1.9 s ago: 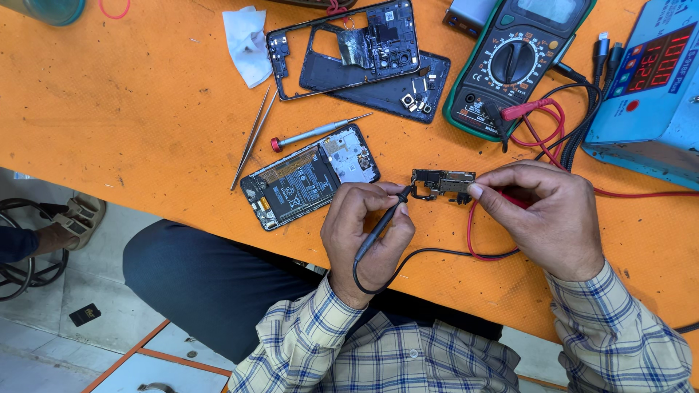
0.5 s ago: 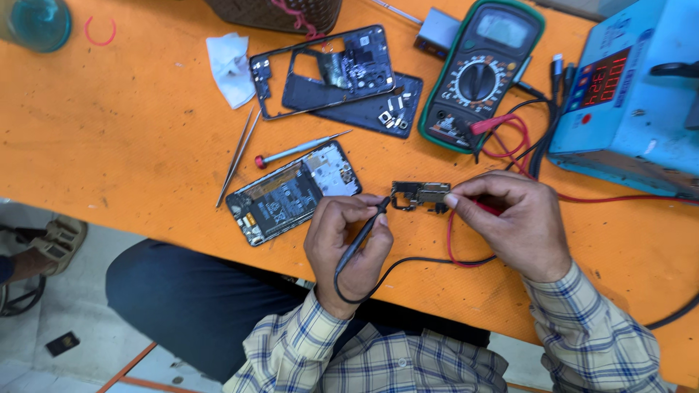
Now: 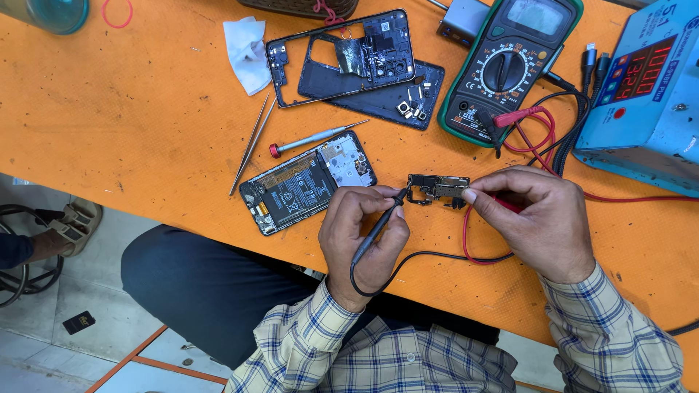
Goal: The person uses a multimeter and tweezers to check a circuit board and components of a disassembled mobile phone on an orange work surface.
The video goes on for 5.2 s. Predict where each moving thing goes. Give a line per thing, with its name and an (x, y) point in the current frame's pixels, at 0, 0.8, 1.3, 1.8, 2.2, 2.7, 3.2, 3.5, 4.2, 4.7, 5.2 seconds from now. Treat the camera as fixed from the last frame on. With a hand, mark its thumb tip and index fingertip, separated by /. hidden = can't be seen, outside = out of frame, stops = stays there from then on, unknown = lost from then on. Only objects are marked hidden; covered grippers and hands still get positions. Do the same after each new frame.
black multimeter probe: (378, 227) (382, 221) (380, 224) (380, 225) (379, 226) (373, 228) (373, 226) (376, 225) (369, 218) (383, 230) (386, 243)
left hand: (397, 210)/(386, 205) (400, 207)/(388, 205) (399, 209)/(388, 204) (399, 211)/(387, 204) (396, 213)/(384, 208) (392, 210)/(382, 207) (393, 209)/(382, 204) (394, 207)/(383, 203) (385, 207)/(378, 188) (412, 217)/(404, 202) (413, 227)/(402, 221)

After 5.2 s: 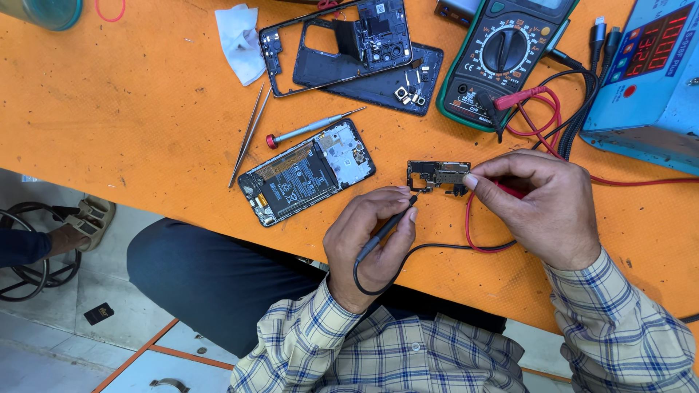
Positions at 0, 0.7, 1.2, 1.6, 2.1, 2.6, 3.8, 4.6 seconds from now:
black multimeter probe: (384, 229) (388, 224) (387, 230) (398, 234) (399, 234) (401, 227) (404, 230) (406, 219)
left hand: (412, 213)/(400, 207) (415, 207)/(400, 201) (412, 210)/(398, 205) (420, 215)/(411, 208) (421, 214)/(412, 207) (421, 210)/(412, 203) (426, 215)/(417, 206) (425, 207)/(416, 198)

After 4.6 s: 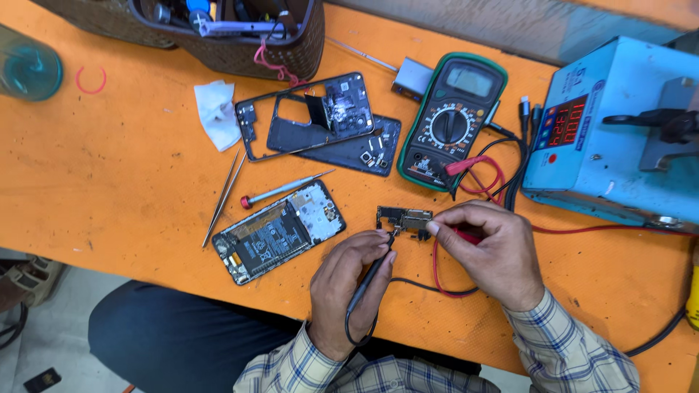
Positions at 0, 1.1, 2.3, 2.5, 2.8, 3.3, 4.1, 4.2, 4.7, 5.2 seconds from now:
black multimeter probe: (372, 271) (357, 266) (362, 267) stops

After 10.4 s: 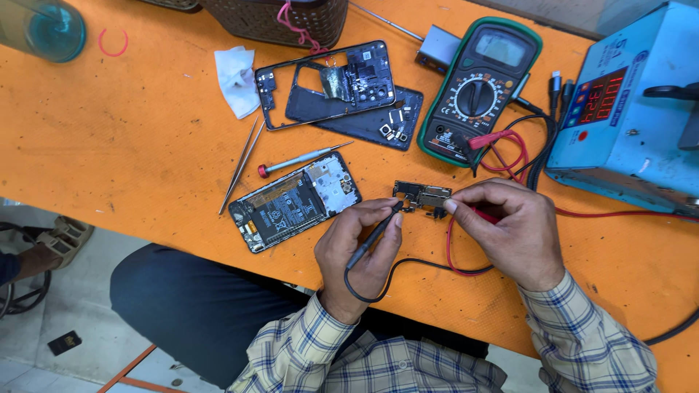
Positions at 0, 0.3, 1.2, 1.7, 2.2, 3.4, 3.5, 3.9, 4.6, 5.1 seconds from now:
black multimeter probe: (375, 234) (374, 234) (377, 233) (376, 234) (372, 238) (375, 235) (375, 235) (360, 229) (355, 226) (372, 232)
small phone circuit board: (422, 198) (422, 198) (422, 198) (422, 198) (422, 198) (422, 198) (422, 198) (422, 198) (422, 198) (417, 222)
left hand: (398, 218)/(384, 215) (398, 219)/(384, 215) (399, 218)/(387, 213) (400, 219)/(388, 213) (397, 221)/(382, 218) (399, 220)/(387, 216) (398, 220)/(386, 215) (388, 218)/(377, 204) (382, 217)/(366, 201) (397, 224)/(394, 202)
right hand: (451, 206)/(456, 198) (451, 207)/(456, 199) (451, 207)/(455, 198) (451, 207)/(455, 200) (449, 209)/(454, 200) (448, 209)/(451, 200) (448, 209)/(451, 200) (447, 208)/(452, 200) (447, 207)/(451, 200) (449, 224)/(452, 217)

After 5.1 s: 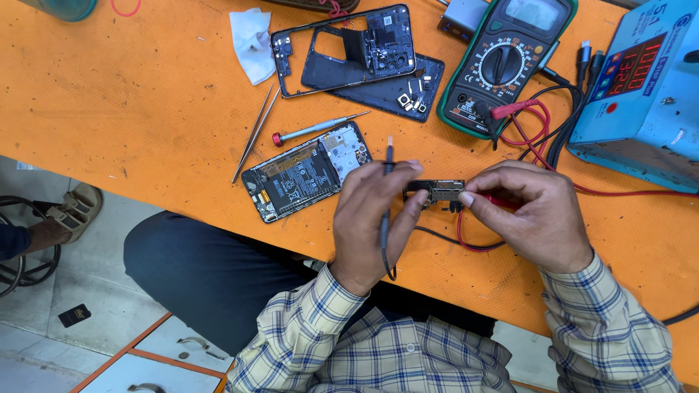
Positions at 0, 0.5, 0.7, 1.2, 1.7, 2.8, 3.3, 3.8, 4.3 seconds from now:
black multimeter probe: (387, 202) (374, 203) (371, 215) (380, 213) (454, 221) (497, 199) hidden hidden hidden
red multimeter probe: (501, 202) (501, 189) (492, 188) hidden hidden (516, 200) hidden hidden hidden
metal tweezers: (256, 133) (256, 133) (256, 133) (256, 133) (256, 133) (265, 127) (286, 159) (367, 228) (365, 236)
left hand: (413, 195)/(412, 170) (404, 193)/(398, 181) (400, 192)/(393, 179) (397, 208)/(400, 187) (457, 247)/(475, 198) (267, 137)/(254, 119) (272, 166)/(258, 158) (372, 233)/(361, 209) (391, 221)/(387, 206)
right hand: (467, 199)/(470, 191) (468, 183)/(476, 171) (439, 214)/(468, 156) (444, 217)/(459, 149) (498, 184)/(484, 168) (487, 208)/(503, 173) (458, 216)/(464, 161) (433, 221)/(436, 163) (429, 218)/(437, 173)

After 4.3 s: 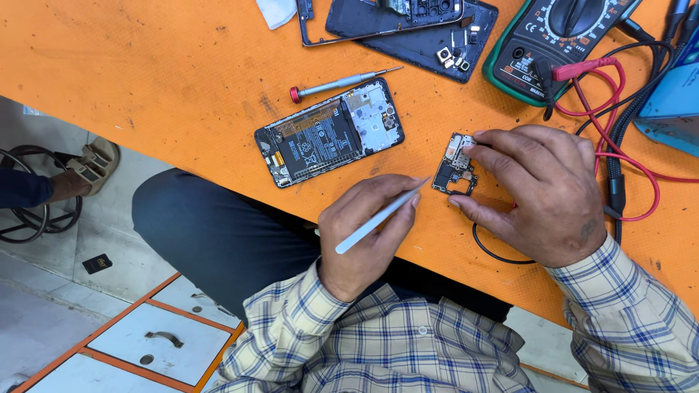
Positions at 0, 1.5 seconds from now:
metal tweezers: (382, 215) (410, 225)
left hand: (414, 198)/(411, 181) (430, 205)/(424, 195)

